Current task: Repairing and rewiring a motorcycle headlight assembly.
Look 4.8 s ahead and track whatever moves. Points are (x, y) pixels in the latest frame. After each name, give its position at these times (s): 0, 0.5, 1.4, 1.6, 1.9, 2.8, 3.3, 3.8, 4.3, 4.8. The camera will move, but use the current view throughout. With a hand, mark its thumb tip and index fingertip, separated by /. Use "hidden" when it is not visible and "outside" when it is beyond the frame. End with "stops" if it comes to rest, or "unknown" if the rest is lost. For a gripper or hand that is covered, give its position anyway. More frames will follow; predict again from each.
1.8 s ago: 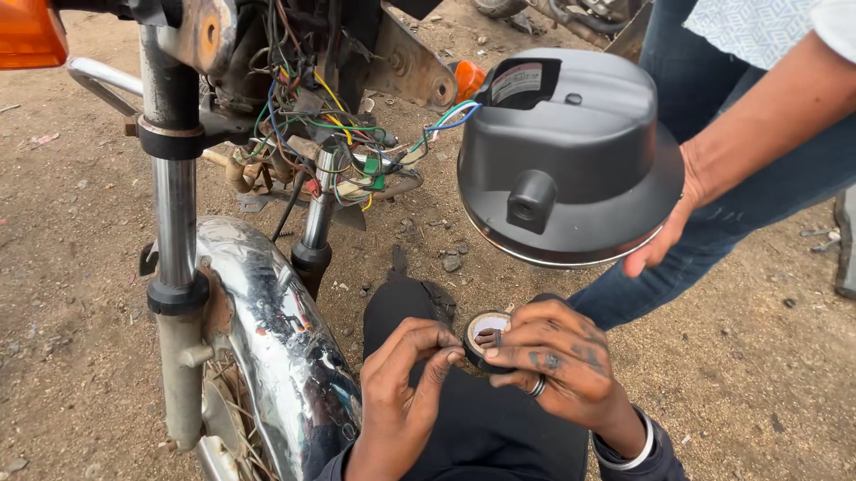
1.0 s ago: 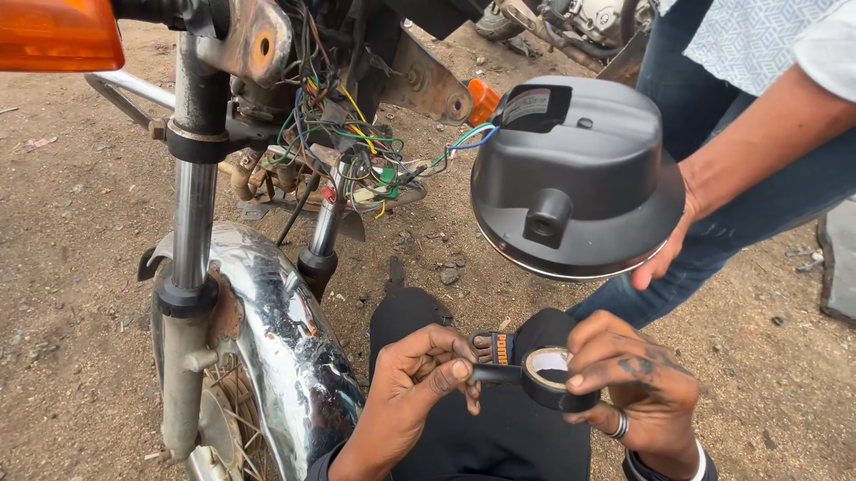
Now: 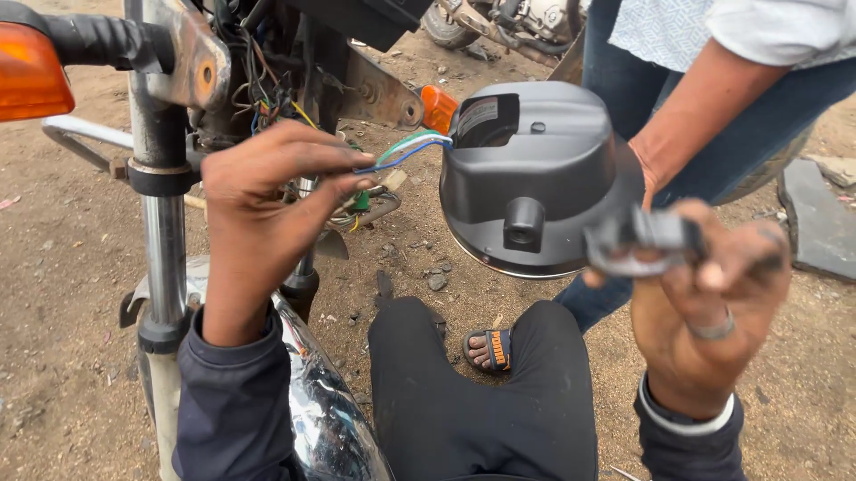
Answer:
black electrical tape roll: (645, 243) (399, 37) (339, 62) (347, 73) (354, 91) (375, 94) (366, 112) stops
blue headlight wire: (391, 163) (377, 162) (350, 166) (350, 171) (356, 156) (373, 154) (385, 169) (382, 175) (376, 176) (373, 182)
left hand: (360, 177)/(364, 153) (339, 169)/(336, 149) (335, 173)/(328, 151) (334, 178)/(329, 160) (339, 175)/(338, 156) (367, 163)/(359, 148) (363, 161)/(327, 117) (356, 166)/(334, 125) (356, 166)/(323, 115) (348, 171)/(342, 127)
right hand: (679, 270)/(707, 263) (411, 135)/(399, 90) (336, 174)/(325, 102) (336, 175)/(331, 112) (346, 166)/(335, 129) (377, 163)/(373, 140) (406, 142)/(379, 102) (405, 151)/(380, 136) (411, 144)/(381, 131) (411, 135)/(384, 127)

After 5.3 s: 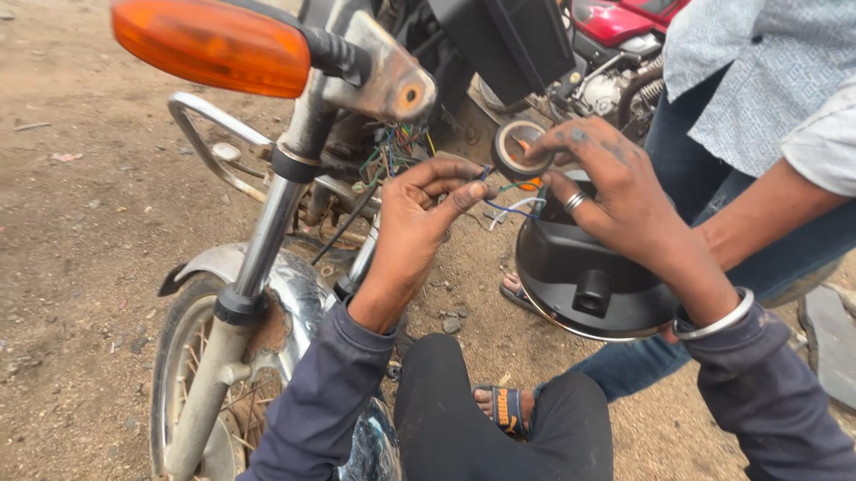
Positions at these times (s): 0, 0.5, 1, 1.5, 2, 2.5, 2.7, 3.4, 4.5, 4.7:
black electrical tape roll: (522, 150) (524, 147) (527, 148) (519, 163) (515, 174) (515, 178) (520, 173) (541, 163) (511, 153) (506, 162)
blue headlight wire: (500, 206) (509, 212) (525, 217) stops
left hand: (482, 190)/(480, 172) (497, 212)/(472, 163) (507, 224)/(485, 197) (521, 236)/(465, 222) (526, 232)/(460, 190) (527, 222)/(475, 198) (527, 222)/(473, 190) (504, 178)/(499, 169) (525, 224)/(493, 205) (531, 219)/(518, 208)
right hand: (550, 181)/(539, 149) (548, 175)/(522, 142) (547, 179)/(504, 128) (547, 199)/(498, 164) (547, 206)/(500, 179) (546, 211)/(501, 184) (549, 203)/(508, 174) (561, 186)/(522, 150) (517, 170)/(517, 147) (510, 184)/(515, 158)

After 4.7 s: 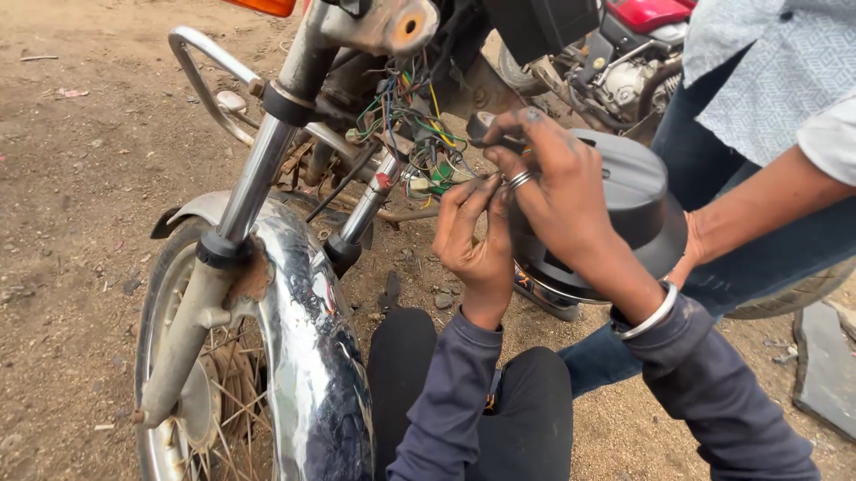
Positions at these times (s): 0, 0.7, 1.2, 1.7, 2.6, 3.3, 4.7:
black electrical tape roll: (490, 130) (486, 121) (506, 123) (495, 132) (497, 139) (488, 129) (503, 114)
blue headlight wire: (500, 182) (498, 166) (497, 154) (485, 165) (483, 159) (478, 153) (487, 150)
left hand: (511, 192)/(499, 179) (518, 178)/(501, 170) (507, 175)/(481, 158) (495, 178)/(457, 147) (484, 173)/(454, 152) (486, 166)/(467, 146) (483, 165)/(481, 153)
right hand: (492, 153)/(499, 126) (498, 138)/(502, 123) (511, 158)/(509, 142) (508, 171)/(498, 153) (500, 185)/(497, 155) (494, 152)/(495, 144) (498, 148)/(495, 129)

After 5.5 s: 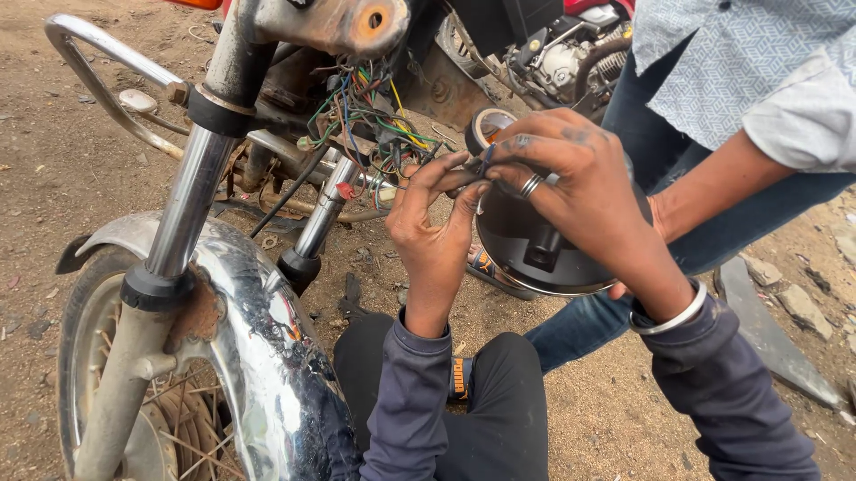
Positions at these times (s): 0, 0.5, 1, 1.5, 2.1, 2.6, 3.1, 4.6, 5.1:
black electrical tape roll: (492, 132) (501, 152) (505, 199) (495, 149) (499, 152) (541, 197) (528, 149) (549, 168) (526, 136)
blue headlight wire: (483, 163) (482, 160) (493, 165) (486, 167) (477, 171) (511, 164) (494, 156) (505, 157) (515, 181)
left hand: (484, 184)/(461, 157) (475, 179)/(466, 170) (470, 180)/(468, 162) (485, 193)/(476, 173) (478, 181)/(454, 170) (481, 183)/(488, 160) (485, 190)/(492, 167) (501, 191)/(517, 166) (516, 196)/(503, 179)
right hand: (494, 175)/(499, 155) (504, 201)/(496, 160) (507, 244)/(518, 221) (552, 160)/(565, 103) (528, 183)/(526, 140) (564, 223)/(578, 207) (576, 185)/(613, 120) (590, 202)/(606, 135) (543, 163)/(556, 154)

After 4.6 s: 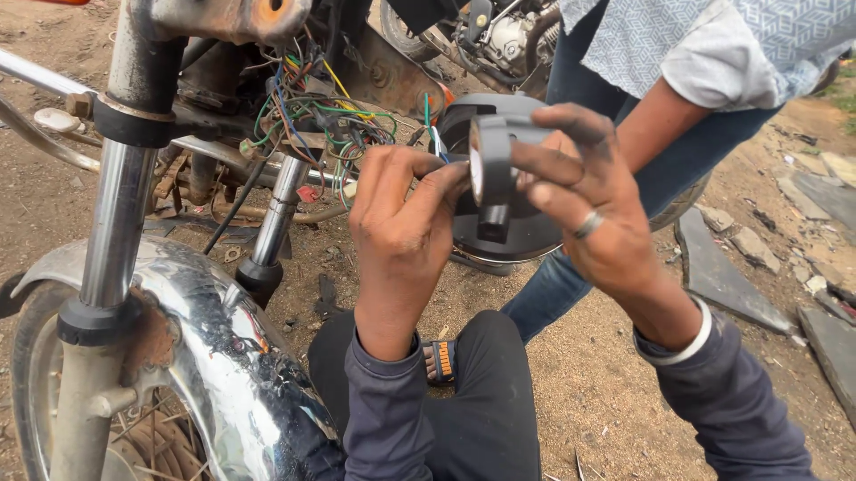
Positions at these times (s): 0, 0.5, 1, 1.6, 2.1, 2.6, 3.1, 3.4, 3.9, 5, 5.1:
black electrical tape roll: (491, 160) (462, 128) (503, 171) (519, 183) (487, 148) (513, 180) (521, 178) (465, 158) (499, 217) (452, 138) (457, 132)
blue headlight wire: (443, 154) (455, 180) (466, 156) (452, 152) (490, 200) (469, 169) (466, 166) (474, 193) (452, 163) hidden hidden
left hand: (445, 191)/(455, 162) (460, 195)/(441, 180) (453, 176)/(453, 151) (457, 194)/(470, 166) (487, 215)/(478, 197) (470, 192)/(451, 165) (469, 209)/(475, 194) (474, 210)/(456, 204) (461, 211)/(462, 195) (433, 179)/(431, 165) (433, 174)/(424, 163)
right hand: (539, 193)/(546, 118) (486, 154)/(495, 145) (540, 182)/(562, 145) (541, 209)/(513, 166) (507, 160)/(519, 101) (529, 216)/(562, 152) (557, 186)/(554, 102) (508, 172)/(501, 103) (544, 188)/(538, 128) (467, 185)/(455, 118) (466, 185)/(451, 111)

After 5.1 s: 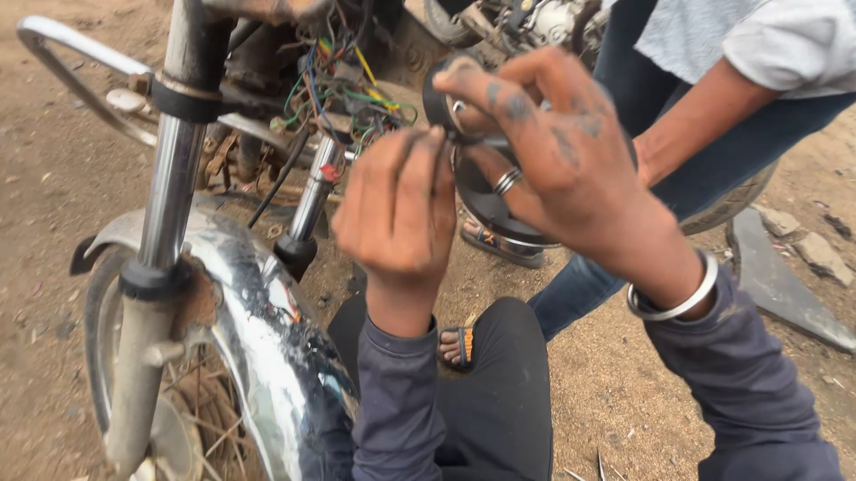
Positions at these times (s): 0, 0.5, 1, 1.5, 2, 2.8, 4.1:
black electrical tape roll: (457, 96) (463, 81) (498, 82) (537, 118) (553, 98) (529, 105) (505, 106)
blue headlight wire: hidden (455, 150) (491, 152) (493, 161) (500, 157) (471, 149) (485, 123)
left hand: (437, 138)/(426, 126) (397, 120)/(384, 127) (447, 137)/(442, 96) (489, 186)/(493, 172) (472, 202)/(476, 167) (446, 184)/(451, 167) (477, 138)/(465, 118)
right hand: (471, 151)/(446, 72) (518, 123)/(519, 79) (566, 122)/(558, 87) (572, 124)/(564, 119) (585, 128)/(585, 124) (568, 141)/(549, 120) (522, 161)/(516, 107)

